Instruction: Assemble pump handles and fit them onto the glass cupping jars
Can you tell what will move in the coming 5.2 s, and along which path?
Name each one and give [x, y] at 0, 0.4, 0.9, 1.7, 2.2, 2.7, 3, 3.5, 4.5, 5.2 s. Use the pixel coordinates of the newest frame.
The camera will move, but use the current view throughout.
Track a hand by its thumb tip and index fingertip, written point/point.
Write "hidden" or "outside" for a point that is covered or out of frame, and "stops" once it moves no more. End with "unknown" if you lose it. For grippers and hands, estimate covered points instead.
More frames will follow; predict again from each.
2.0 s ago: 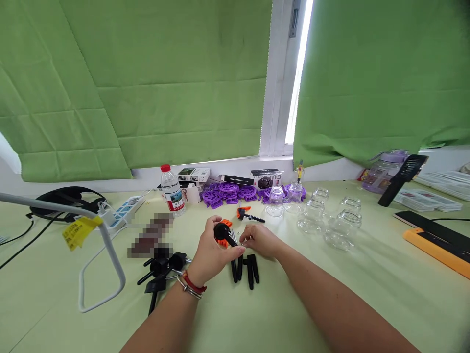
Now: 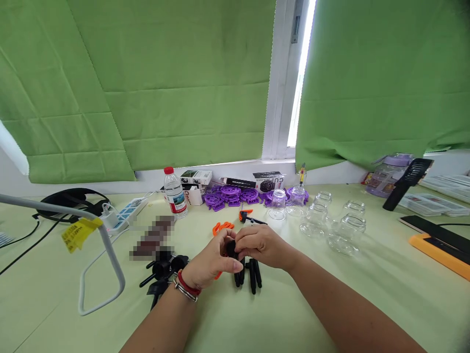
assembled black pump handle with orange lever: [231, 249] [232, 248] [232, 245] [233, 244] [236, 246] [230, 239] [227, 233] [247, 209] [231, 216] [229, 221]
left hand: [242, 267]/[239, 242] [240, 265]/[238, 241] [239, 262]/[236, 238] [239, 258]/[235, 238] [239, 260]/[235, 239] [244, 258]/[233, 232] [245, 258]/[224, 217] [233, 237]/[212, 210] [245, 257]/[246, 242] [246, 266]/[243, 247]
right hand: [236, 254]/[237, 257] [237, 255]/[237, 253] [241, 262]/[241, 253] [242, 259]/[243, 252] [241, 259]/[243, 251] [238, 237]/[243, 248] [229, 245]/[233, 256] [255, 217]/[251, 219] [243, 221]/[242, 220] [245, 227]/[243, 227]

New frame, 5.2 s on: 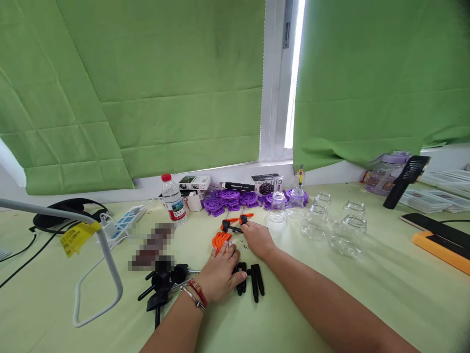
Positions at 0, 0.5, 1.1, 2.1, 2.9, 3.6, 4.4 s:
left hand: [247, 273]/[244, 253] [246, 273]/[244, 252] [206, 232]/[208, 227] [213, 228]/[211, 235] [196, 225]/[196, 234] [202, 234]/[202, 235] [215, 234]/[212, 225]
right hand: [246, 232]/[244, 232] [246, 230]/[246, 230] [216, 274]/[218, 273] [238, 234]/[238, 237] [228, 261]/[231, 261] [258, 229]/[257, 232] [259, 236]/[257, 233]

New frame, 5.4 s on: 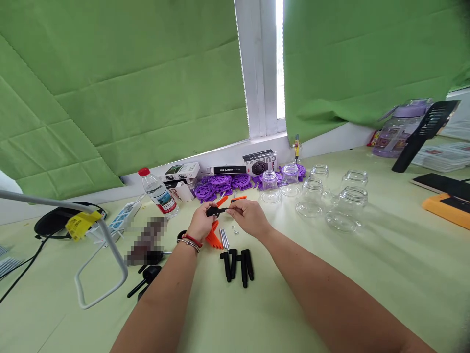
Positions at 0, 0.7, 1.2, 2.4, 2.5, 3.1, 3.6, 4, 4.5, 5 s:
black pump body with metal rod: [181, 236] [181, 236] [181, 236] [189, 228] [189, 230] [186, 233] [205, 248] [202, 247] [206, 248] [212, 255]
orange pump lever: hidden hidden hidden [214, 237] [213, 235] [219, 216] [253, 223] [245, 225] [246, 220] [235, 240]
left hand: [217, 218]/[218, 206] [215, 214]/[219, 204] [211, 210]/[208, 201] [188, 225]/[189, 225] [188, 228]/[190, 226] [181, 226]/[180, 226] [205, 248]/[202, 239] [209, 247]/[203, 239] [213, 248]/[215, 236] [222, 261]/[220, 244]
right hand: [228, 210]/[230, 215] [245, 213]/[244, 215] [254, 211]/[253, 211] [218, 240]/[218, 240] [214, 243]/[217, 242] [225, 222]/[227, 227] [254, 228]/[255, 223] [254, 240]/[253, 232] [257, 242]/[257, 231] [244, 249]/[246, 243]

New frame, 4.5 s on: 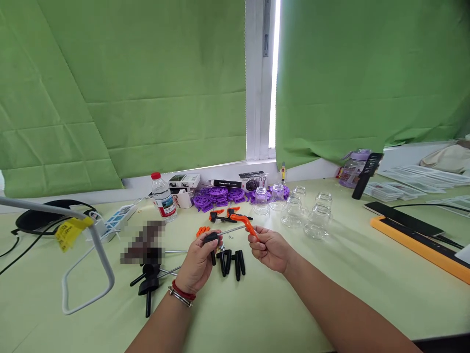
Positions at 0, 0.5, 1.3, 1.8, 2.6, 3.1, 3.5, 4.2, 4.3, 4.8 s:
black pump body with metal rod: [211, 239] [217, 245] [221, 262] [208, 246] [198, 242] [203, 240] [212, 242] [227, 258] stops
orange pump lever: [245, 221] [235, 235] [227, 256] [216, 235] [203, 230] [207, 230] [216, 234] [230, 250] stops
small metal spring: hidden hidden hidden hidden hidden [233, 225] [244, 218] [227, 243] [227, 247] [227, 246]
left hand: [218, 239]/[218, 231] [225, 248]/[223, 237] [214, 241]/[230, 240] [207, 237]/[210, 230] [196, 232]/[197, 230] [202, 229]/[202, 228] [209, 231]/[217, 227] [221, 244]/[232, 240] [225, 248]/[236, 247] [223, 245]/[233, 249]
right hand: [252, 238]/[252, 230] [242, 241]/[242, 240] [236, 250]/[238, 253] [242, 240]/[244, 241] [222, 246]/[224, 242] [234, 235]/[236, 236] [248, 228]/[248, 225] [237, 238]/[226, 243] [232, 239]/[223, 234] [228, 238]/[231, 237]

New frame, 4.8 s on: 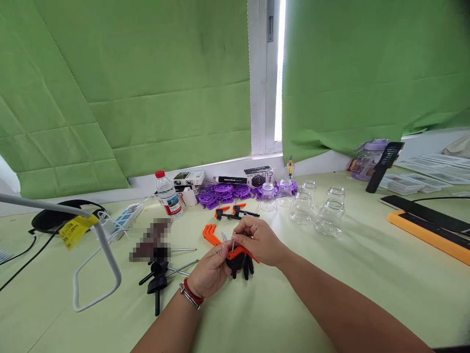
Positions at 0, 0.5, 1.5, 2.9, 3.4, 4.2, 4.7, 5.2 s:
black pump body with metal rod: [235, 261] [227, 255] [223, 246] [212, 246] [215, 251] [213, 249] [213, 248] [214, 245]
orange pump lever: [239, 251] [229, 248] [228, 229] [212, 229] [214, 232] [213, 230] stops
black plastic handle grip: [251, 265] [251, 265] [251, 265] [246, 242] [240, 246] [233, 248] [231, 247] [233, 242]
left hand: [229, 245]/[240, 248] [223, 238]/[235, 241] [216, 234]/[228, 238] [220, 233]/[218, 242] [222, 235]/[220, 245] [218, 232]/[217, 239] [219, 232]/[216, 240] [215, 234]/[214, 237]
right hand: [234, 237]/[236, 237] [230, 249]/[223, 254] [233, 253]/[235, 261] [251, 247]/[250, 246] [243, 249]/[243, 249] [236, 251]/[234, 251] [236, 249]/[233, 249] [238, 244]/[234, 245]

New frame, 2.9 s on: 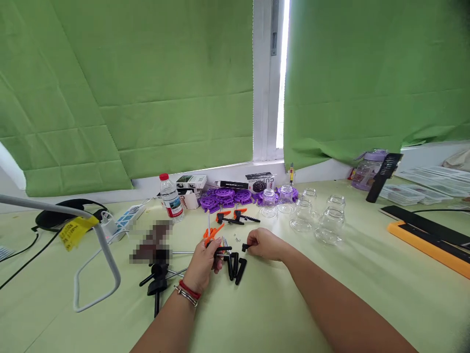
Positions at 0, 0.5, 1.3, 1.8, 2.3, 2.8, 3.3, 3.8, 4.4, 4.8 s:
black pump body with metal rod: [214, 249] [216, 254] [214, 252] [215, 251] [216, 248] [218, 246] [216, 242] [210, 236] [209, 232] [211, 231]
black plastic handle grip: [247, 247] [241, 251] [234, 252] [232, 251] [234, 246] [236, 243] [234, 246] [224, 252] [226, 247] [229, 242]
left hand: [223, 236]/[219, 245] [224, 238]/[221, 248] [221, 236]/[219, 242] [221, 236]/[218, 243] [217, 237]/[216, 240] [221, 237]/[218, 240] [212, 234]/[210, 234] [208, 234]/[208, 228] [212, 231]/[208, 222] [211, 233]/[208, 220]
right hand: [252, 252]/[250, 251] [244, 254]/[244, 254] [237, 255]/[235, 255] [237, 253]/[234, 253] [239, 248]/[235, 249] [242, 245]/[237, 245] [237, 248]/[235, 247] [222, 258]/[226, 252] [223, 252]/[224, 252] [226, 245]/[229, 250]

